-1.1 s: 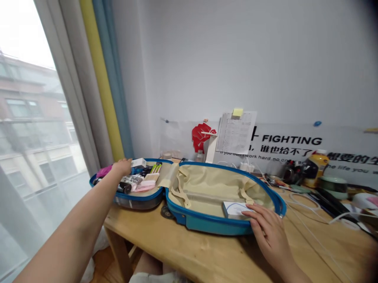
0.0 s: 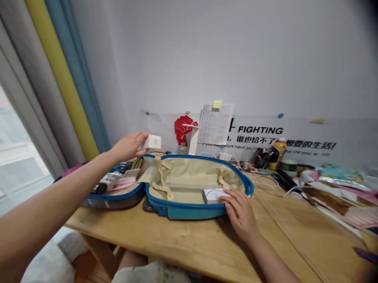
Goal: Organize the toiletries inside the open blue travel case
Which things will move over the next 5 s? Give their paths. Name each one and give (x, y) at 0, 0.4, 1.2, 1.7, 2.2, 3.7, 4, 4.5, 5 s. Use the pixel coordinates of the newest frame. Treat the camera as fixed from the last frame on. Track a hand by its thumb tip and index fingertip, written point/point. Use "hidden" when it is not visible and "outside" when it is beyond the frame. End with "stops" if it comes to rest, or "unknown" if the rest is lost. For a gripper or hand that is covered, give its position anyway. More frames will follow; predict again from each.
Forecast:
long white carton: (151, 142) (195, 183) (198, 196) (192, 197) (191, 197) (185, 200) stops
black cylindrical bottle: (97, 188) (97, 188) (97, 188) (97, 188) (97, 188) (97, 188) (72, 194) (74, 194) (81, 179)
left hand: (146, 149)/(149, 135) (193, 186)/(203, 169) (194, 198)/(199, 187) (183, 203)/(187, 187) (183, 202)/(188, 187) (116, 177)/(113, 174) (79, 188)/(92, 183) (77, 187)/(93, 182) (87, 181)/(99, 169)
right hand: (226, 203)/(220, 198) (235, 206)/(229, 192) (234, 206)/(230, 192) (234, 206)/(230, 192) (229, 202)/(223, 191) stops

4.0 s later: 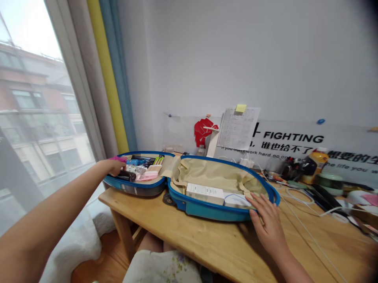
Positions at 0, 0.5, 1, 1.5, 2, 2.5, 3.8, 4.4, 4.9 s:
black cylindrical bottle: (123, 175) (121, 176) (125, 166) (205, 187) (209, 199) stops
small white and green bottle: (129, 173) (129, 173) (129, 173) (129, 173) (129, 173) (129, 173) (129, 173) (128, 177) (136, 165)
left hand: (116, 175)/(124, 173) (114, 174)/(124, 172) (121, 170)/(130, 162) (196, 192)/(201, 178) (203, 202)/(207, 194) (200, 202)/(203, 194) (136, 167)/(140, 165) (124, 180)/(130, 173) (134, 169)/(137, 162)

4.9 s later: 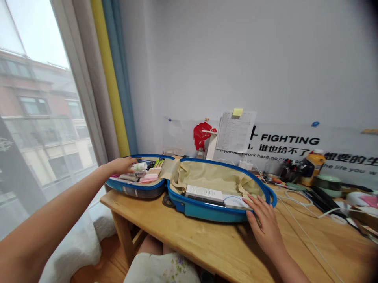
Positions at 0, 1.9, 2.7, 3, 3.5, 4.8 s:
small white and green bottle: (137, 167) (196, 183) stops
small clear bottle: (135, 172) (135, 172) (137, 173) (133, 162) (198, 170) (199, 180)
left hand: (135, 172)/(138, 165) (198, 174)/(202, 172) (133, 178)/(137, 171) (133, 168)/(138, 162) (190, 172)/(192, 166) (193, 184)/(197, 178)

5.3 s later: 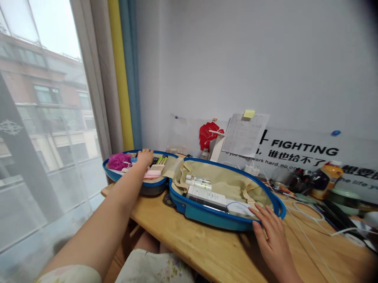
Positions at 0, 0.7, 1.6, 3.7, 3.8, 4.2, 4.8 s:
blue bottle: (135, 160) (141, 157) (238, 192) stops
pack of cotton swabs: (157, 168) (157, 168) hidden (158, 169) (172, 154) (239, 194) (241, 207)
left hand: (153, 157)/(155, 151) (140, 162)/(141, 158) (234, 194)/(229, 186) (164, 170)/(160, 161) (177, 161)/(174, 149) (234, 204)/(237, 180) (241, 197)/(240, 182)

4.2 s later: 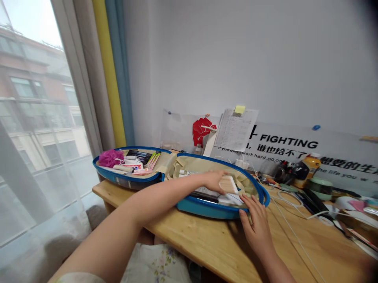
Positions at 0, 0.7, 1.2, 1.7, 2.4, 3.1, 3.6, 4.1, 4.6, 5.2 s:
pack of cotton swabs: (228, 185) (230, 197) stops
slim pink and green packet: (151, 160) (151, 160) (151, 160) (151, 160) (154, 156) (168, 147) (201, 183) stops
left hand: (223, 195)/(227, 172) (230, 188)/(230, 175) (141, 166)/(149, 161) (140, 176)/(146, 172) (158, 163)/(156, 161) (168, 151)/(165, 152) (195, 186)/(196, 182) (195, 187)/(197, 183) (197, 170)/(197, 168) (152, 167)/(151, 164)

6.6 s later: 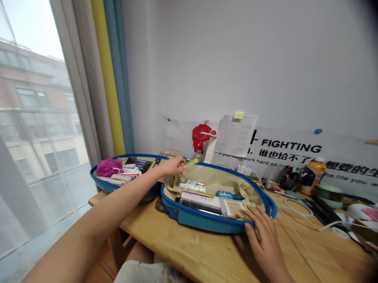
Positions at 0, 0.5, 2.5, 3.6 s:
slim pink and green packet: (187, 164) (201, 197) stops
slim packet with green end: (152, 166) (152, 166) (151, 166) (201, 199)
left hand: (182, 169)/(183, 164) (196, 199)/(200, 194) (153, 173)/(149, 171) (193, 202)/(194, 195)

